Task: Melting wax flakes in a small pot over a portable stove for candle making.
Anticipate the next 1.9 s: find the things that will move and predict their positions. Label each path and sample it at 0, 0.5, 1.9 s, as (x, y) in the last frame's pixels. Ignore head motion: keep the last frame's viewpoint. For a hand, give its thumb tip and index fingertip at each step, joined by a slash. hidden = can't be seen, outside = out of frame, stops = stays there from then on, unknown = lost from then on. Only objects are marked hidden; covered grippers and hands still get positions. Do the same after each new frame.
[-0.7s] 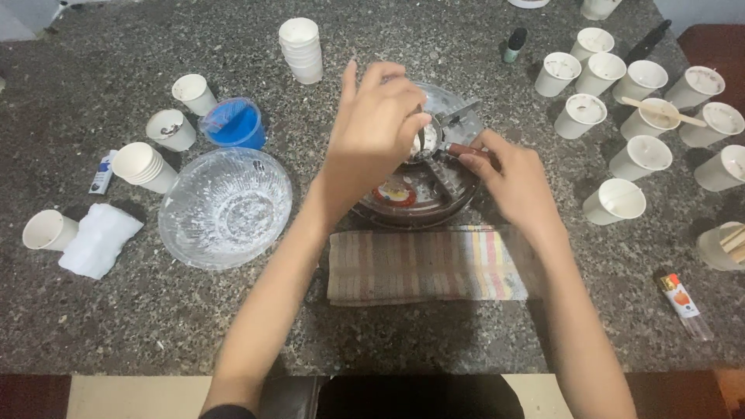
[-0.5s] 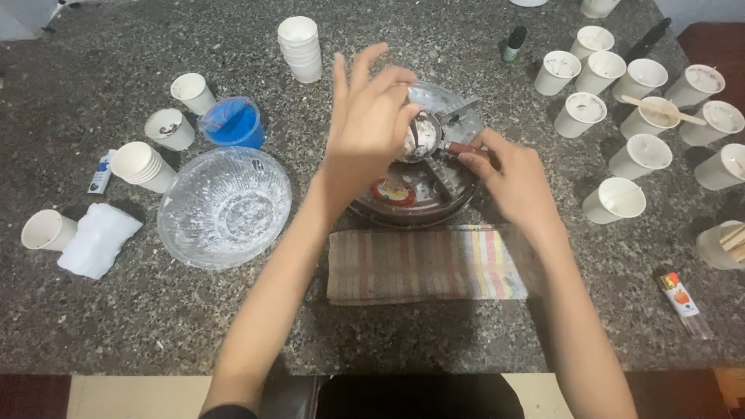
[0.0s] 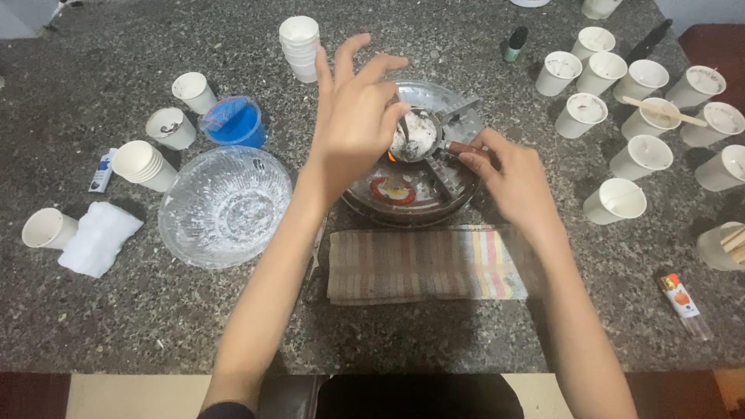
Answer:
small metal stirring spoon: (404, 129) (418, 119) hidden
left hand: (406, 102)/(396, 118) (421, 98)/(404, 114) (400, 94)/(393, 117)

